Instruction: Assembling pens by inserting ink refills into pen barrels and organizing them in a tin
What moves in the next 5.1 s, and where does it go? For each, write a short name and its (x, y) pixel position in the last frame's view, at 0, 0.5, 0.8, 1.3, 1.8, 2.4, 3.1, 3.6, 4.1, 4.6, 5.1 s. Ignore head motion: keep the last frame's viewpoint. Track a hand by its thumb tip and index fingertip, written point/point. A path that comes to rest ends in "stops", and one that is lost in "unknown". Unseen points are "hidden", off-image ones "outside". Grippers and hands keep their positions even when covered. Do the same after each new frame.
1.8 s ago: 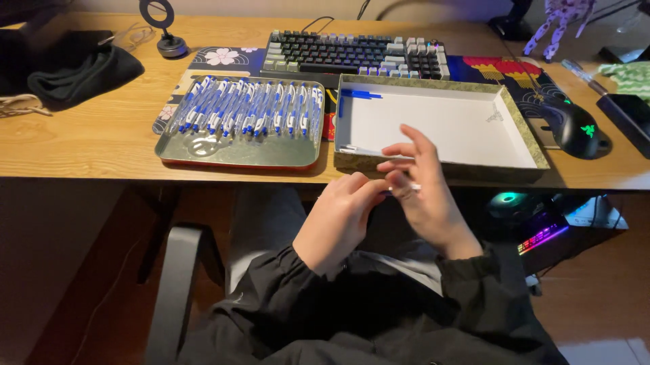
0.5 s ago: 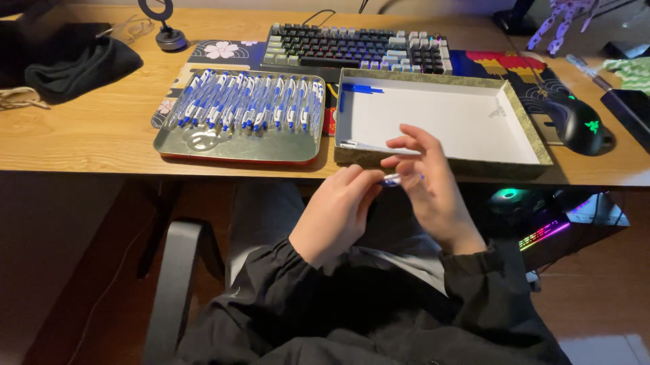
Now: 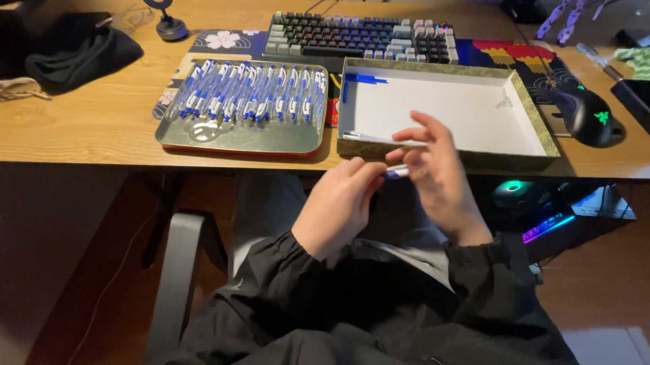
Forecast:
clear pen with white clip and blue button: (389, 173) (373, 153) (282, 85) hidden hidden hidden hidden hidden hidden hidden hidden
clear pen barrel with white clip: (378, 139) (378, 139) (378, 139) (378, 139) (378, 139) (378, 139) (378, 139) (378, 139) (378, 139) (377, 142) (371, 100)
left hand: (379, 181)/(387, 172) (353, 168)/(365, 158) (270, 99)/(280, 96) (261, 85)/(260, 99) (264, 92)/(261, 95) (349, 147)/(356, 139) (373, 181)/(374, 175) (382, 193)/(386, 190) (377, 199)/(382, 198) (367, 183)/(357, 136) (363, 172)/(347, 122)
right hand: (412, 160)/(415, 116) (418, 153)/(418, 115) (421, 149)/(421, 115) (413, 151)/(417, 118) (412, 155)/(411, 124) (375, 97)/(367, 90) (415, 109)/(411, 103) (497, 154)/(491, 160) (446, 116)/(445, 121) (362, 141)/(361, 137) (370, 106)/(367, 98)

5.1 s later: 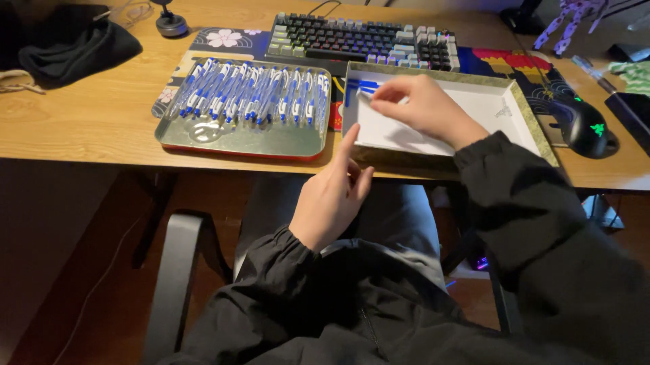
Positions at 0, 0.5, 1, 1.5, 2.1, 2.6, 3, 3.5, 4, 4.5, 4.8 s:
clear pen barrel with white clip: (380, 102) (362, 137) (365, 151) (370, 155) (375, 164) (378, 181) (375, 183) (377, 186) (365, 177) stops
small metal spring: hidden hidden hidden hidden hidden (465, 122) (443, 136) (401, 162) (387, 165) (389, 156) (382, 160)
left hand: (366, 173)/(352, 123) (357, 152)/(361, 130) (372, 165)/(371, 158) (372, 170)/(374, 160) (374, 178)/(379, 168) (375, 193)/(382, 180) (375, 193)/(388, 172) (388, 192)/(395, 175) (378, 179)/(383, 164) stops
right hand: (374, 108)/(371, 99) (367, 148)/(360, 133) (455, 110)/(473, 108) (460, 116)/(482, 124) (470, 119)/(474, 125) (467, 131)/(465, 125) (426, 136)/(433, 110) (399, 154)/(402, 131) (388, 165)/(386, 144) (389, 158)/(384, 136) (382, 161)/(378, 135)

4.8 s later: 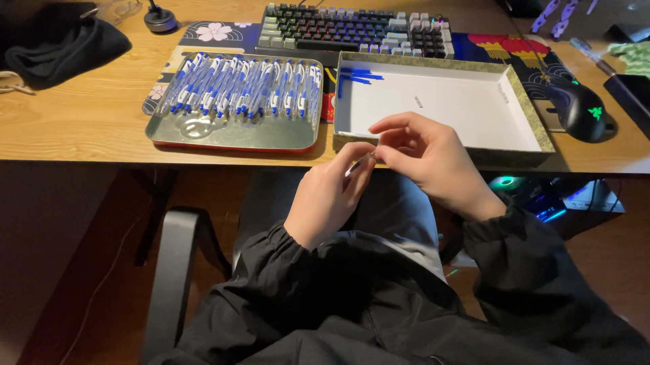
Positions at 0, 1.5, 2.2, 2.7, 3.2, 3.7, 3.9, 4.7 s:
thin blue ink refill: hidden hidden (490, 109) (477, 113) (448, 131) (409, 155) (402, 164) hidden
thin blue ink refill: hidden hidden (494, 112) (483, 118) (464, 123) stops
left hand: (372, 166)/(375, 151) (376, 173)/(376, 165) (376, 173)/(376, 171) (375, 175)/(375, 173) (372, 171)/(377, 165) (383, 176)/(380, 178) (384, 178)/(380, 178) (373, 173)/(372, 166)
right hand: (374, 153)/(370, 126) (500, 148)/(503, 155) (493, 107)/(490, 112) (471, 101)/(467, 106) (455, 126)/(429, 129) (441, 140)/(430, 157) (437, 151)/(424, 166) (364, 89)/(358, 72)

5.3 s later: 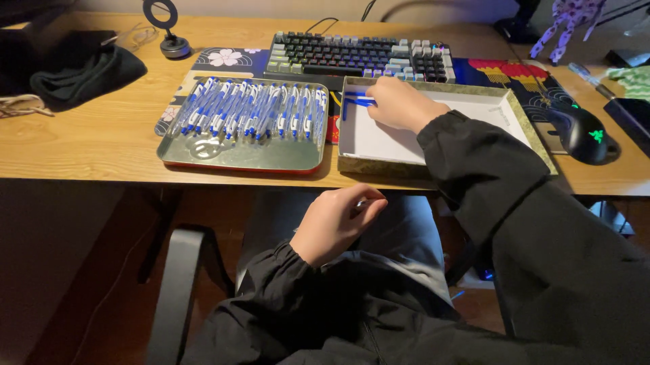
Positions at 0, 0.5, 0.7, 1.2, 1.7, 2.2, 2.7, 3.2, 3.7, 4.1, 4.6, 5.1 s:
clear pen barrel with white clip: (359, 206) (360, 206) (357, 203) (362, 205) (359, 200) (355, 199) (363, 205) (375, 200) (364, 163) (366, 173) (360, 178) (310, 160)
blue plastic pen plunger: hidden (383, 111) (394, 92) (404, 172) (403, 176) (394, 180) (397, 194) (404, 187) (421, 165) (419, 185) hidden hidden
left hand: (382, 205)/(383, 198) (383, 206)/(386, 198) (382, 202)/(379, 202) (388, 198)/(389, 191) (385, 193)/(388, 185) (383, 190)/(384, 182) (389, 203)/(389, 192) (388, 212)/(392, 180) (335, 155)/(339, 158) (338, 153)/(347, 163) (364, 170)/(371, 174) (328, 148)/(337, 147)
right hand: (374, 112)/(377, 109) (394, 122)/(385, 107) (396, 106)/(393, 97) (398, 172)/(410, 151) (393, 176)/(402, 165) (401, 170)/(404, 164) (406, 189)/(411, 181) (409, 182)/(412, 179) (436, 161)/(426, 162) (425, 186)/(406, 173) (418, 186)/(396, 179) (441, 155)/(415, 153)

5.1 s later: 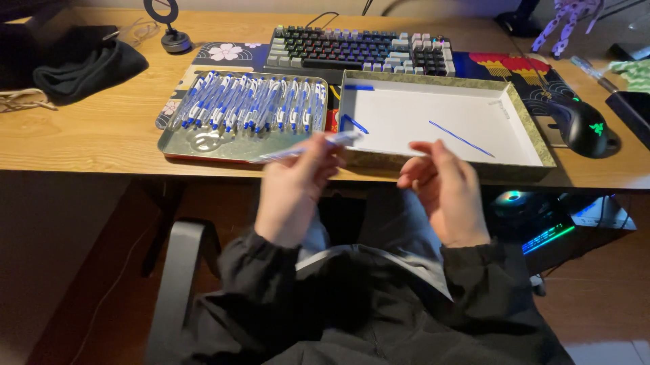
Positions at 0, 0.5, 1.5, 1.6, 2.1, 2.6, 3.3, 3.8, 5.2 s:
clear pen barrel with white clip: (308, 149) (361, 177) (279, 136) (274, 130) (280, 141) (276, 116) (281, 121) hidden hidden
thin blue ink refill: (461, 139) (461, 139) (461, 139) (461, 139) (461, 139) (461, 139) (461, 139) (461, 139) (483, 144)
blue plastic pen plunger: hidden hidden (334, 133) (321, 123) (296, 96) (271, 68) hidden hidden hidden
left hand: (325, 137)/(334, 137) (398, 177)/(400, 179) (304, 125)/(313, 128) (296, 125)/(298, 119) (269, 123)/(293, 114) (286, 106)/(287, 93) (278, 113)/(283, 114) (287, 111)/(283, 116) (376, 165)/(373, 149)
right hand: (438, 144)/(412, 143) (419, 160)/(403, 129) (429, 149)/(419, 127) (433, 147)/(423, 127) (430, 148)/(429, 127) (431, 146)/(425, 126) (425, 147)/(405, 138) (420, 148)/(403, 140) (469, 137)/(466, 143)

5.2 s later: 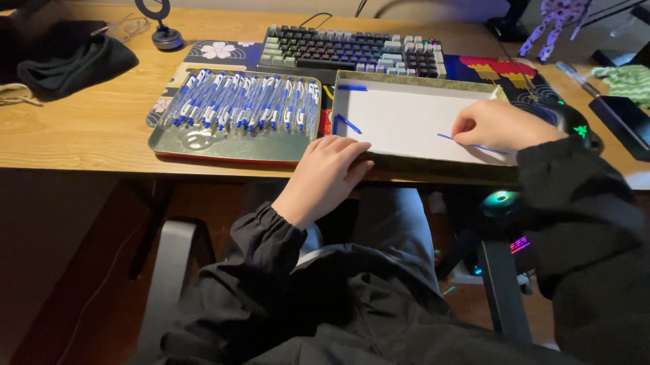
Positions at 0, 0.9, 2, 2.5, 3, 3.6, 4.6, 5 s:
clear pen barrel with white clip: hidden hidden (375, 155) (365, 152) (375, 150) (348, 167) (355, 186) (355, 188)
thin blue ink refill: (473, 144) hidden (377, 123) (306, 140) (314, 143) (305, 159) (327, 167) (329, 166)
left hand: (369, 164)/(366, 148) (368, 160)/(356, 161) (386, 129)/(393, 118) (322, 143)/(339, 142) (326, 149)/(342, 146) (347, 149)/(349, 161) (362, 168)/(359, 178) (364, 169)/(361, 181)
right hand: (460, 137)/(456, 143) (486, 166)/(490, 173) (395, 143)/(392, 147) (351, 152)/(350, 146) (358, 151)/(354, 148) (344, 142)/(333, 119) (505, 130)/(495, 121) (499, 128)/(495, 125)

